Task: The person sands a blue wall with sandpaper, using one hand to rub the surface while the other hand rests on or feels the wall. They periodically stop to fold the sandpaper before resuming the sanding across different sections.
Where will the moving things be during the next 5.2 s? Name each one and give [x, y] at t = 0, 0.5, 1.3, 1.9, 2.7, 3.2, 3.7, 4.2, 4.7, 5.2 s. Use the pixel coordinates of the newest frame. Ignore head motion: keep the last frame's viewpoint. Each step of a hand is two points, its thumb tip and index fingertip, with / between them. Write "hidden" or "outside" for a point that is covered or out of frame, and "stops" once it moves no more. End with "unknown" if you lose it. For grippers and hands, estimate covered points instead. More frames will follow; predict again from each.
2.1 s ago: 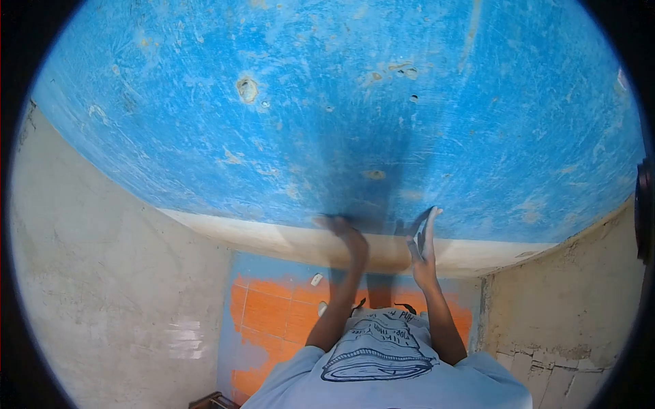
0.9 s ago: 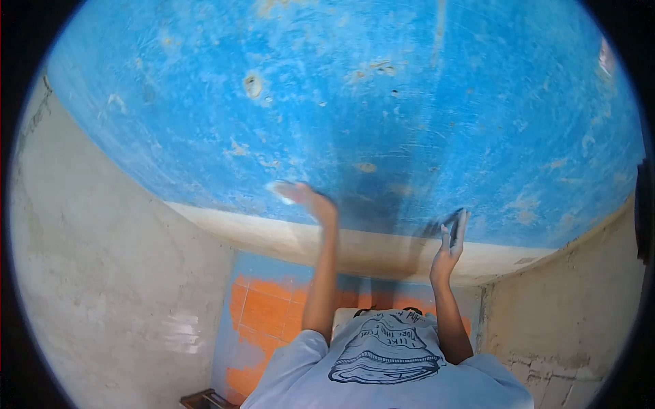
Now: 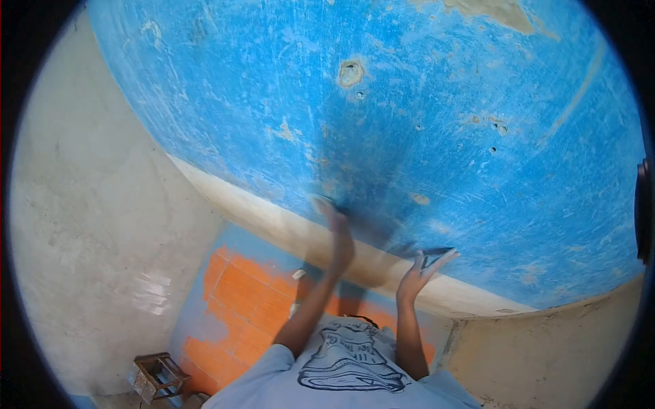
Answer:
folded piece of sandpaper: [323, 206] [307, 195] [233, 149] [223, 137] [187, 108] [261, 149] [376, 229] [325, 200] [279, 173] [313, 201]
left hand: [339, 211]/[321, 198] [322, 195]/[299, 188] [257, 152]/[237, 139] [244, 146]/[228, 133] [201, 103]/[189, 95] [291, 161]/[268, 142] [399, 242]/[379, 219] [341, 200]/[318, 191] [299, 173]/[282, 166] [332, 201]/[306, 192]
right hand: [423, 250]/[457, 249] [397, 237]/[432, 240] [371, 221]/[403, 227] [363, 224]/[391, 224] [383, 246]/[401, 235] [457, 266]/[474, 256] [486, 273]/[508, 266] [472, 275]/[493, 261] stops

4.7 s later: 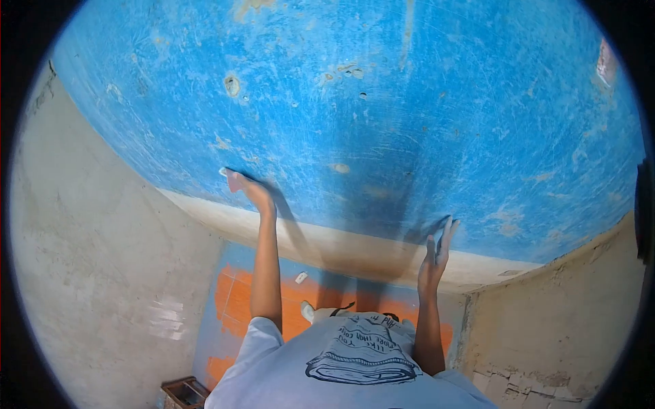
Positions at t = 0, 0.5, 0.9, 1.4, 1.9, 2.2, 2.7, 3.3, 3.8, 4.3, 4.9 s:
folded piece of sandpaper: [231, 179] [269, 197] [318, 214] [218, 187] [200, 186] [290, 213] [255, 205] [271, 212] [214, 178] [204, 172] [226, 169]
left hand: [244, 174]/[235, 173] [283, 193]/[262, 191] [329, 213]/[310, 207] [227, 180]/[215, 184] [206, 180]/[209, 177] [255, 199]/[247, 200] [250, 200]/[252, 201] [265, 204]/[263, 203] [231, 172]/[216, 173] [223, 166]/[211, 167] [240, 161]/[225, 165]
right hand: [432, 234]/[453, 218] [431, 233]/[455, 217] [397, 219]/[430, 215] [385, 218]/[413, 210] unknown

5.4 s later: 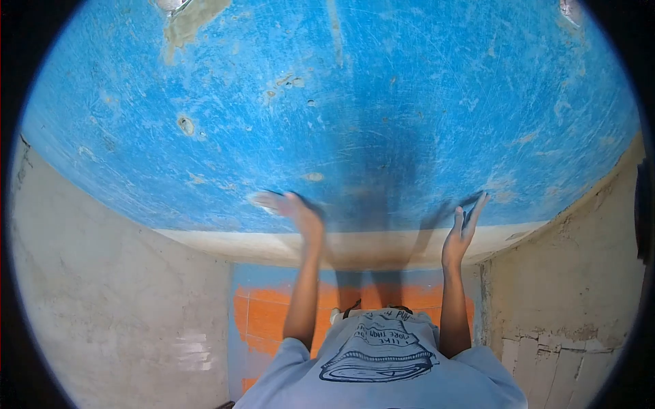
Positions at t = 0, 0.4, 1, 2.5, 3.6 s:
folded piece of sandpaper: [266, 201] [348, 213] [355, 208] [188, 192] [202, 191]
left hand: [295, 199]/[274, 192] [376, 215]/[344, 203] [376, 209]/[343, 196] [207, 186]/[187, 182] [230, 191]/[206, 179]
right hand: [462, 206]/[486, 193] [450, 207]/[483, 195] [452, 215]/[481, 195] [394, 207]/[427, 189] [323, 208]/[353, 189]

